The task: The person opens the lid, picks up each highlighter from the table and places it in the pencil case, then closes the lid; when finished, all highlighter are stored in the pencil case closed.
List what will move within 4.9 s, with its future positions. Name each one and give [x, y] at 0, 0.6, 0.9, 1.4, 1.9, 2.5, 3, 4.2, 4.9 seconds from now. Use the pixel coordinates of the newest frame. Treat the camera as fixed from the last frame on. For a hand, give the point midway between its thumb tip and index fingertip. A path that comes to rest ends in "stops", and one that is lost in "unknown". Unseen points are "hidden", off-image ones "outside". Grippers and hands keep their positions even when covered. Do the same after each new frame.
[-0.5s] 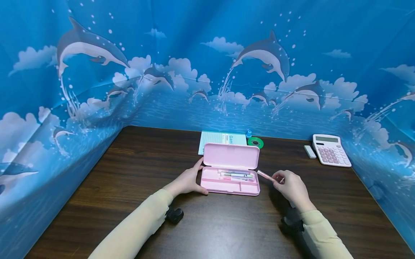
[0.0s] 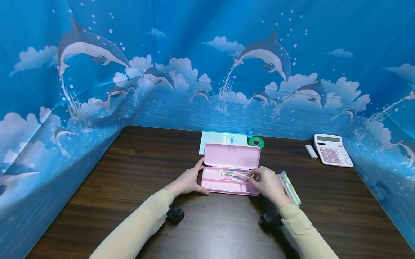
peach highlighter: [246, 176] [227, 179] [222, 180] [221, 183] stops
yellow highlighter: [292, 188] [292, 188] [292, 188] [292, 188] [292, 188] [292, 188] [292, 188] [295, 185] [279, 182]
right hand: [245, 180] [226, 181] [220, 182] [221, 181] [243, 179] [275, 182] [288, 188] [296, 190] [280, 185]

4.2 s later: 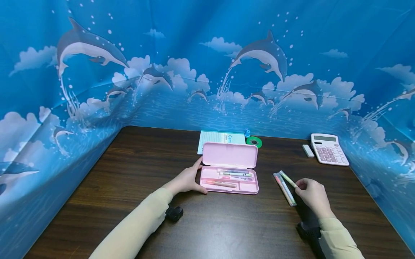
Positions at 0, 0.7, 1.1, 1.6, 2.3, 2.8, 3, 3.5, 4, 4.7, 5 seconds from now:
yellow highlighter: [292, 183] [276, 180] [261, 180] [234, 182] [223, 183] [221, 186] stops
right hand: [293, 188] [278, 183] [261, 183] [235, 185] [224, 184] [221, 185] [224, 184] [246, 181] [272, 184] [286, 192] [288, 194]

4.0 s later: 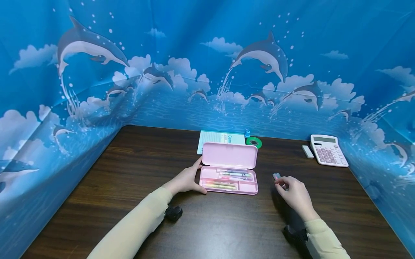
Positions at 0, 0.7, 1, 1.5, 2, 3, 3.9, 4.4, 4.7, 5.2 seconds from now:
pale blue highlighter: [286, 189] [286, 189] [288, 190] [291, 190] [283, 183] [242, 178] [221, 184] stops
right hand: [272, 185] [286, 193] [287, 194] [291, 195] [285, 189] [243, 182] [221, 182] [236, 179] [249, 179] [273, 182]

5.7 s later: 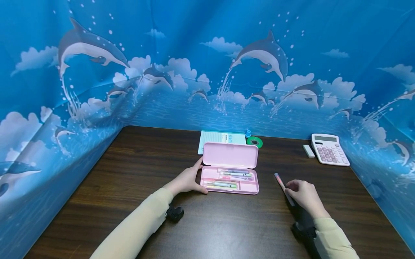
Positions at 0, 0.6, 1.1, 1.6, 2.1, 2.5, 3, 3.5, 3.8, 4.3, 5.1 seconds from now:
pink-orange highlighter: [285, 189] [284, 189] [280, 186] [270, 180] [250, 177] [234, 178] [222, 180] stops
right hand: [282, 189] [281, 192] [280, 191] [269, 184] [249, 181] [233, 181] [220, 182] [226, 180] [237, 178] [254, 173] [252, 171]

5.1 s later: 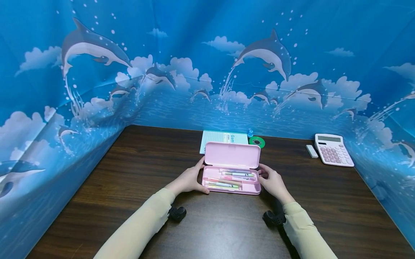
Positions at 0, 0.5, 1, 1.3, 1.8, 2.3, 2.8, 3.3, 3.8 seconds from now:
right hand: [254, 171] [255, 170] [258, 165] [260, 165] [254, 173] [252, 177] stops

